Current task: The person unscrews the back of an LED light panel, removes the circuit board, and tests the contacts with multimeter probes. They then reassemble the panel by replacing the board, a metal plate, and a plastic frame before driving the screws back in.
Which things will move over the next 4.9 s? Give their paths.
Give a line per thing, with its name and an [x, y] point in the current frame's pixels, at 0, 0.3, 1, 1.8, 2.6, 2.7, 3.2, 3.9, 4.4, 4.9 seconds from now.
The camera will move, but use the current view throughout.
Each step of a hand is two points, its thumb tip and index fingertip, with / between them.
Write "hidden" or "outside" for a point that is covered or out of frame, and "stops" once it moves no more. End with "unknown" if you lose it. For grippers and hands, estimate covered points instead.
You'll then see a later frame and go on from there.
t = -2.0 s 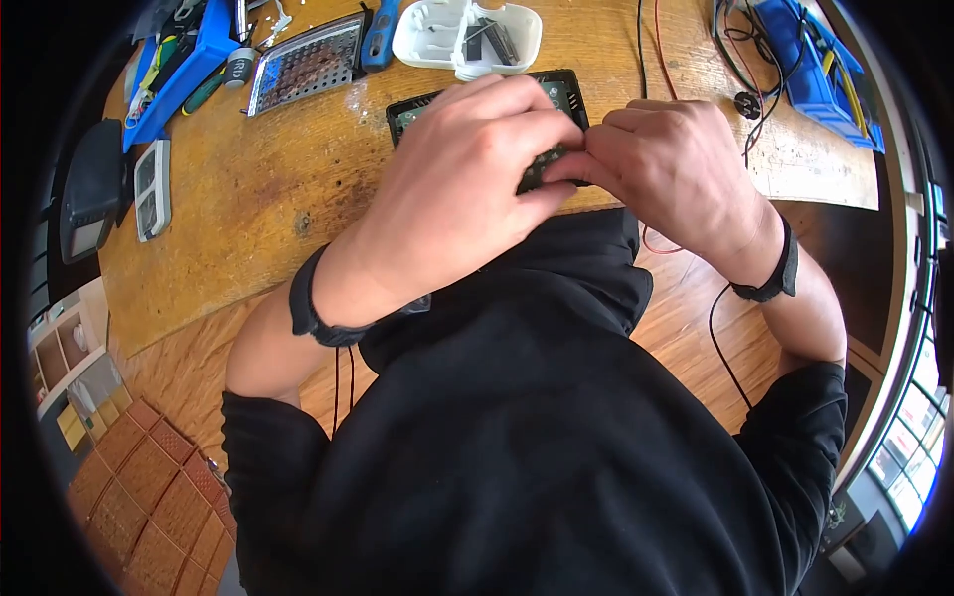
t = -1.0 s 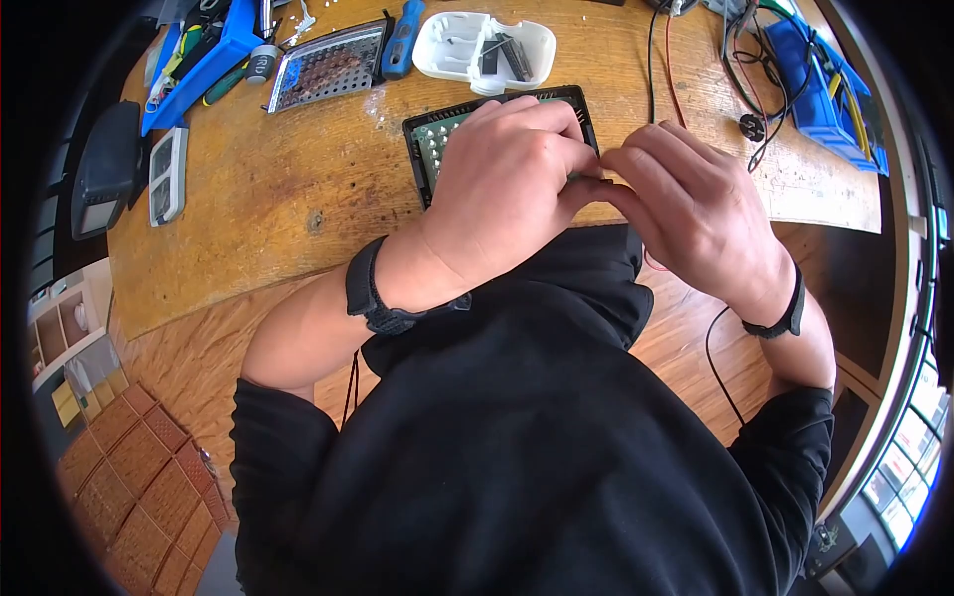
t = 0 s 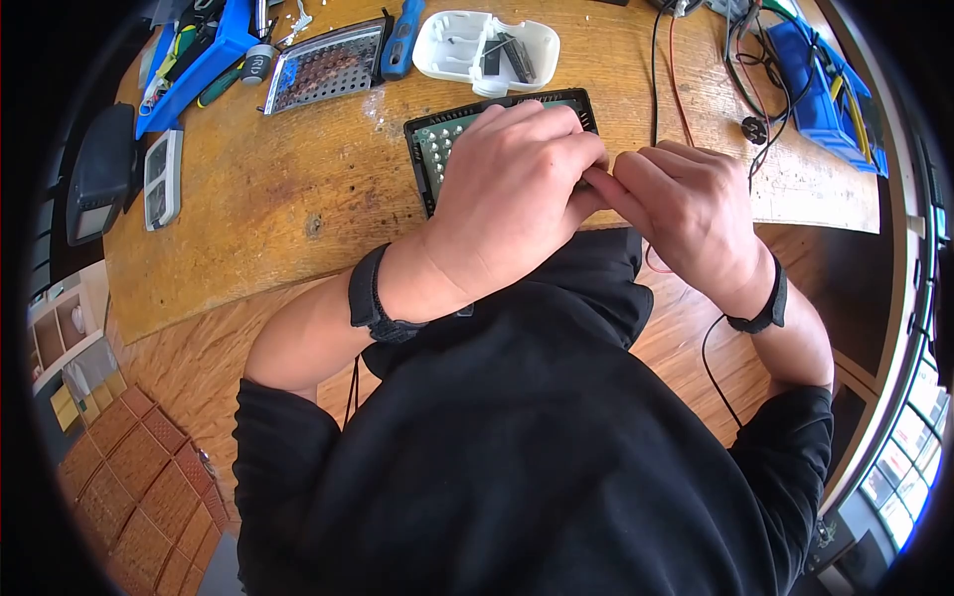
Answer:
perforated metal reflector plate: [324, 67] [324, 67] [324, 67] [324, 67] [303, 47] [316, 37] [509, 137] [508, 130] [510, 142] [514, 131]
thin metal screwdriver bit: hidden [652, 151] [609, 116] [602, 117] [609, 104] [608, 102] [607, 103] [605, 103] [603, 101] [605, 153]
left hand: [589, 189]/[590, 165] [574, 213]/[583, 147] [452, 213]/[458, 125] [455, 215]/[441, 112] [284, 90]/[280, 78] [303, 93]/[302, 78] [500, 200]/[530, 176] [523, 217]/[545, 137] [513, 246]/[568, 154] [478, 219]/[464, 112]
right hand: [595, 184]/[635, 190] [664, 144]/[684, 155] [615, 124]/[621, 114] [613, 125]/[615, 113] [624, 117]/[629, 107] [623, 116]/[630, 107] [626, 117]/[634, 111] [620, 117]/[626, 107] [619, 117]/[626, 106] [631, 144]/[634, 119]

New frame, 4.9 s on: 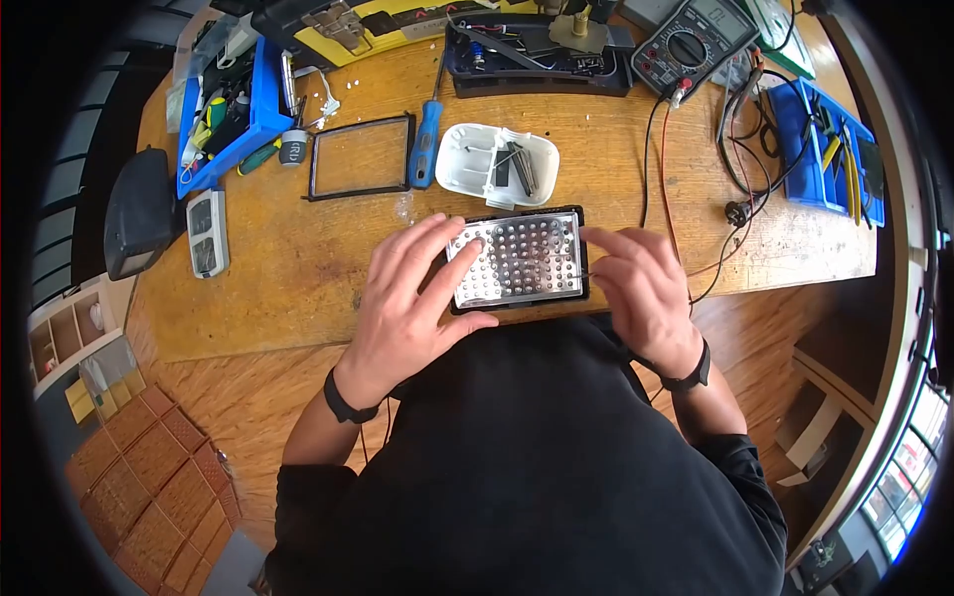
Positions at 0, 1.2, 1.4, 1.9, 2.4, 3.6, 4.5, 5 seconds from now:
perforated metal reflector plate: [516, 261] [487, 260] [493, 267] stops
black plastic frame with clear window: [362, 156] [362, 156] [362, 156] [363, 158] [347, 176] [528, 208] [540, 222] [532, 239]
thin metal screwdriver bit: [584, 277] [579, 259] [578, 257] [590, 230] [601, 207] hidden hidden hidden
left hand: [490, 322]/[478, 246] [456, 315]/[438, 232] [399, 270]/[371, 185] [338, 191]/[362, 131] [307, 171]/[314, 143] [502, 235]/[519, 196] [476, 290]/[500, 209] [484, 300]/[504, 215]
right hand: [607, 264]/[608, 253] [577, 284]/[573, 278] [595, 262]/[592, 253] [607, 212]/[610, 206] [605, 211]/[608, 205] [719, 198]/[501, 133] [666, 228]/[517, 170] [627, 243]/[502, 207]

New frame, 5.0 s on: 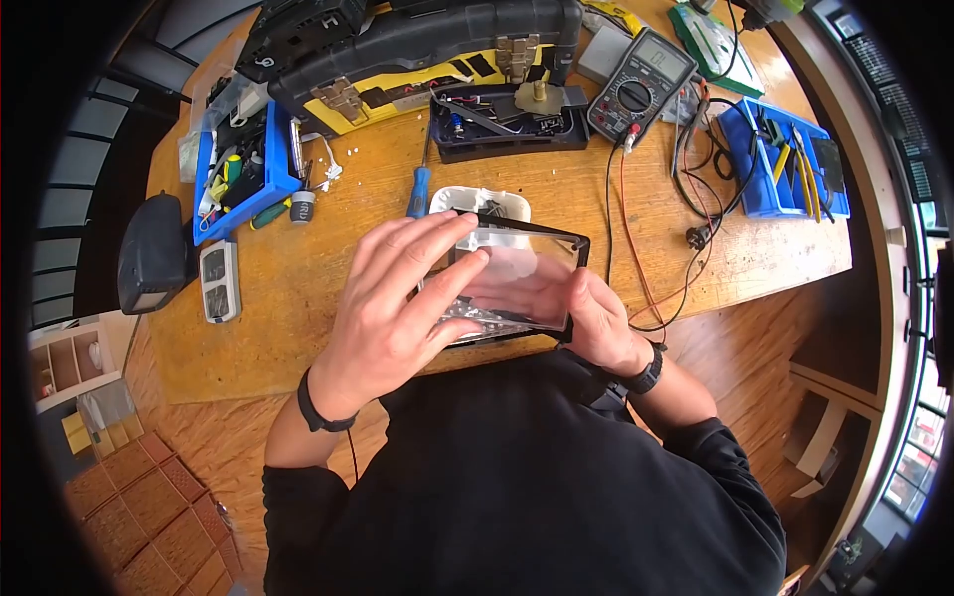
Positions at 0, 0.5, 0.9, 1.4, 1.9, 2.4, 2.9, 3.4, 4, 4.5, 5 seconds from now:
black plastic frame with clear window: [507, 277] [506, 290] [498, 288] [485, 289] [487, 293] [486, 291] [470, 280] [473, 299] [466, 300] stops
left hand: [471, 331]/[481, 257] [428, 288]/[437, 237] [427, 279]/[427, 271] [420, 282]/[414, 278] [422, 279]/[409, 289] [426, 287]/[415, 289] [410, 286]/[402, 284] [415, 317]/[407, 328] [414, 322]/[408, 331] [416, 330]/[412, 329] [429, 353]/[418, 288]
right hand: [576, 268]/[481, 253] [563, 266]/[487, 264] [535, 281]/[511, 288] [546, 269]/[529, 274] [543, 274]/[529, 280] [543, 273]/[530, 277] [558, 275]/[538, 253] [560, 309]/[537, 281] [553, 307]/[527, 283] [551, 311]/[525, 287] [542, 337]/[526, 291]

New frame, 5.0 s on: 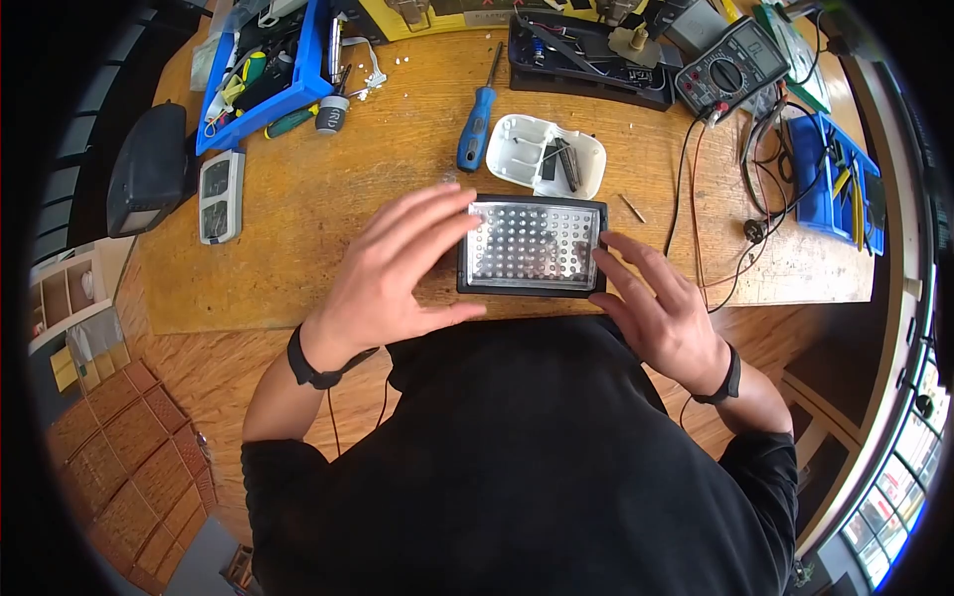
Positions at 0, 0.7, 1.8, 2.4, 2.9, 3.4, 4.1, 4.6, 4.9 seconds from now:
black LED light panel housing: [532, 247] [531, 247] [529, 259] [527, 261] [527, 262] [518, 286] [522, 263] stops
left hand: [473, 300]/[477, 220] [466, 304]/[481, 194] [481, 309]/[476, 197] [486, 308]/[503, 202] [476, 313]/[481, 197] [460, 262]/[470, 263] [479, 282]/[471, 243] [481, 300]/[461, 262] [482, 291]/[461, 261]
right hand: [603, 301]/[603, 247] [589, 298]/[596, 204] [590, 298]/[605, 218] [608, 287]/[624, 252] [588, 304]/[611, 242] [576, 322]/[588, 242] [580, 276]/[589, 222] [570, 272]/[584, 225] [571, 258]/[586, 212]

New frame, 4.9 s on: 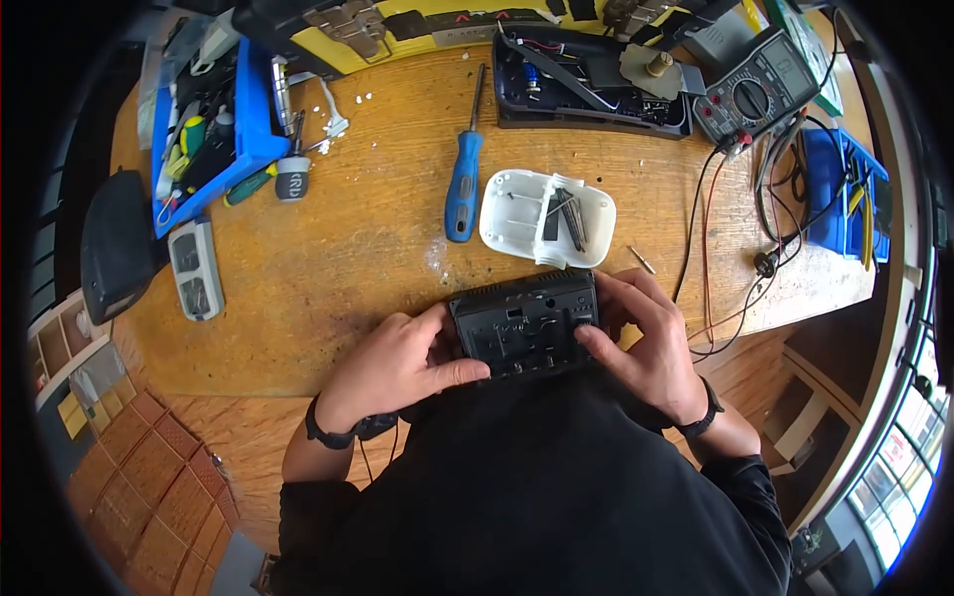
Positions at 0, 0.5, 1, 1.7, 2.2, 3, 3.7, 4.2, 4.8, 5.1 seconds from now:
black LED light panel housing: [525, 326] [526, 325] [532, 324] [528, 323] [544, 322] [539, 312] stops
white plastic parts container: [547, 219] [547, 219] [550, 220] [493, 193] [491, 179] stops
blue-handled screwdriver: [465, 174] [465, 174] [465, 174] [442, 128] [414, 154] stops
mount with brass stud and cream knob: [651, 72] [651, 72] [651, 72] [651, 72] [651, 72] [655, 60] [572, 71] [572, 71] [572, 71] [578, 79]
left hand: [489, 376]/[462, 331] [491, 363]/[465, 335] [513, 257]/[557, 172] [467, 240]/[481, 149] [549, 384]/[546, 271] [530, 366]/[528, 279] [532, 360]/[530, 274] [535, 354]/[529, 272] [538, 352]/[525, 240] [545, 103]/[588, 31]
right hand: [578, 334]/[593, 276] [578, 338]/[606, 277] [607, 336]/[615, 284] [614, 343]/[611, 297] [619, 339]/[623, 314] [671, 96]/[672, 40] [743, 75]/[743, 53] [680, 91]/[677, 86] [673, 102]/[675, 90] [669, 97]/[675, 89]

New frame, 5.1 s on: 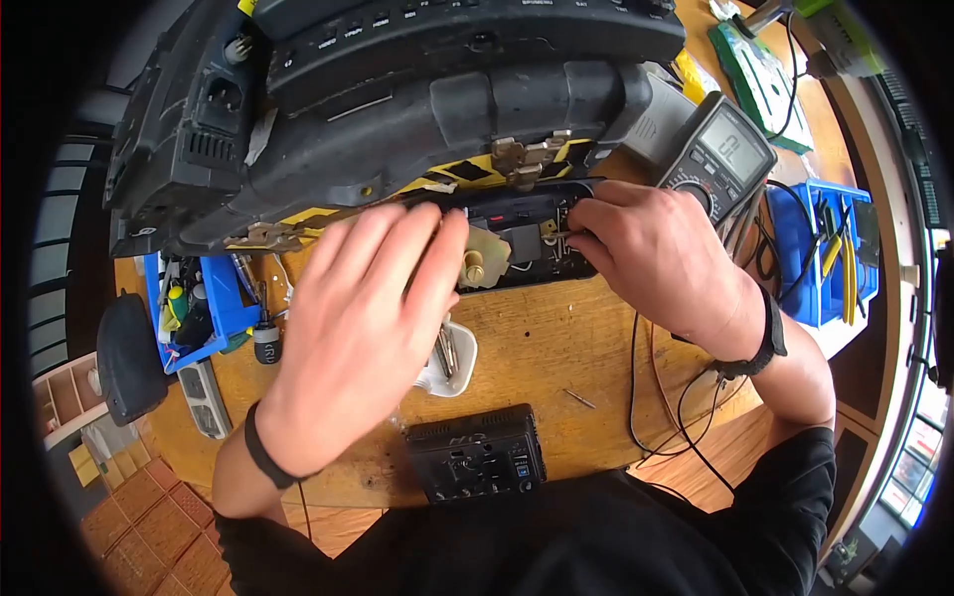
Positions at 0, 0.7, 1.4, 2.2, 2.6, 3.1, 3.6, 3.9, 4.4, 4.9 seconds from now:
mount with brass stud and cream knob: [474, 259] [328, 292] [337, 302] [375, 289] [437, 247] [458, 257] [461, 260] [462, 260] [472, 262] [482, 268]
dark metal tweezers: hidden [474, 253] [460, 234] hidden hidden hidden hidden hidden hidden hidden
multimeter probe with red lead: hidden hidden hidden hidden [763, 185] [763, 185] [762, 192] [769, 204] [818, 325] [745, 355]
left hand: [435, 310]/[455, 231] [302, 325]/[277, 262] [312, 328]/[289, 273] [348, 319]/[348, 258] [404, 279]/[426, 211] [428, 290]/[453, 222] [428, 296]/[442, 227] [426, 294]/[436, 229] [429, 308]/[445, 252] [458, 333]/[466, 284]
right hand: [582, 242]/[588, 229] [541, 255]/[557, 234] [530, 242]/[532, 233] [648, 214]/[663, 185] [933, 337]/[935, 316] [787, 306]/[791, 296] [737, 227]/[754, 239] [759, 237]/[769, 236] [795, 350]/[803, 333] [729, 372]/[737, 373]

